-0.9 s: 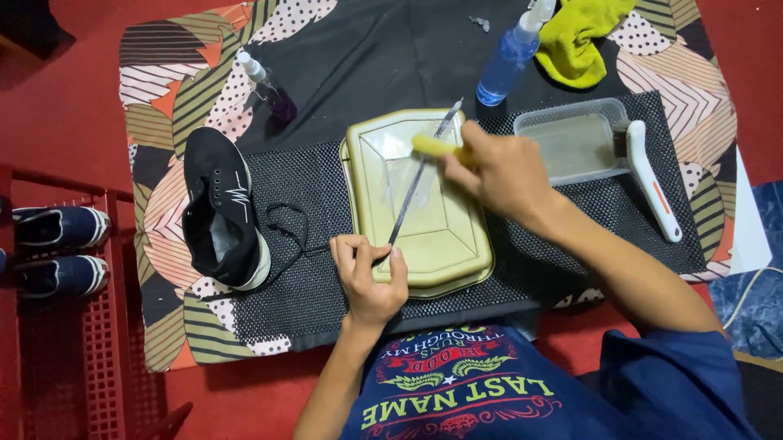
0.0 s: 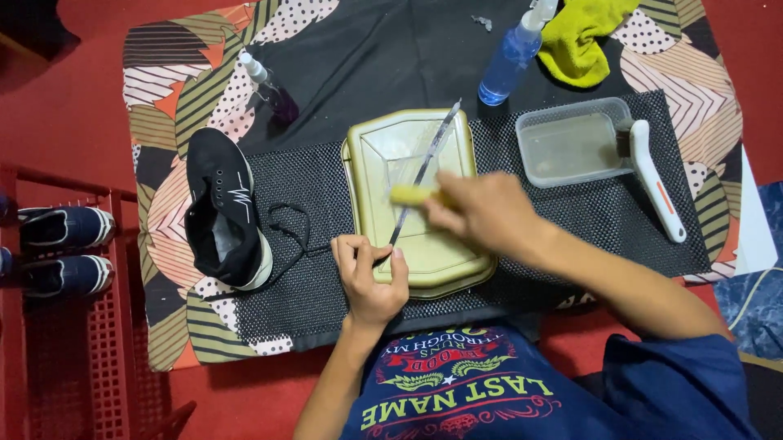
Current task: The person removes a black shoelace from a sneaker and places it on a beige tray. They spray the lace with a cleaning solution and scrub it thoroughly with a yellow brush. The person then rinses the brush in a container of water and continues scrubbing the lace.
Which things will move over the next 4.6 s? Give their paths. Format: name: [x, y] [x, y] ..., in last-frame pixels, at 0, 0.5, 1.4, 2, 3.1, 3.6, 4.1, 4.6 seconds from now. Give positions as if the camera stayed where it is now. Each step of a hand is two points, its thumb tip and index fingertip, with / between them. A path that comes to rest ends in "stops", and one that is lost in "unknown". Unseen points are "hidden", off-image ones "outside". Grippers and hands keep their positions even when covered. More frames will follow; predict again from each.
yellow scrubbing brush: [425, 198] [424, 224] [419, 212] [417, 221] [420, 220] [491, 161] [571, 167] [567, 173]
right hand: [425, 209]/[444, 198] [423, 232]/[445, 226] [420, 224]/[448, 217] [413, 233]/[439, 225] [416, 227]/[444, 219] [489, 170]/[514, 164] [571, 174]/[595, 173] [566, 180]/[589, 181]

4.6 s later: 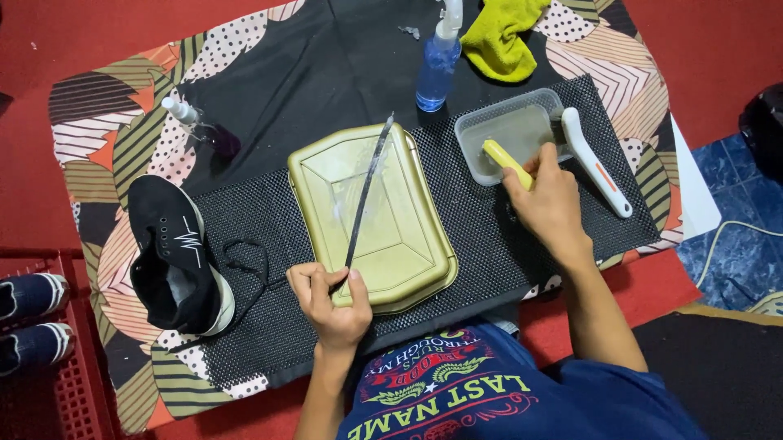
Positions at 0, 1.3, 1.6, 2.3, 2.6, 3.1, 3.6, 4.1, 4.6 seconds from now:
yellow scrubbing brush: [509, 165] [503, 144] [409, 199] [365, 205] [377, 191] [373, 214] [366, 232] [365, 241] [370, 246]
right hand: [509, 173]/[530, 170] [502, 154]/[529, 143] [415, 215]/[436, 195] [369, 219]/[391, 196] [378, 207]/[401, 184] [374, 232]/[398, 207] [366, 252]/[388, 222] [368, 253]/[388, 228] [372, 257]/[392, 237]

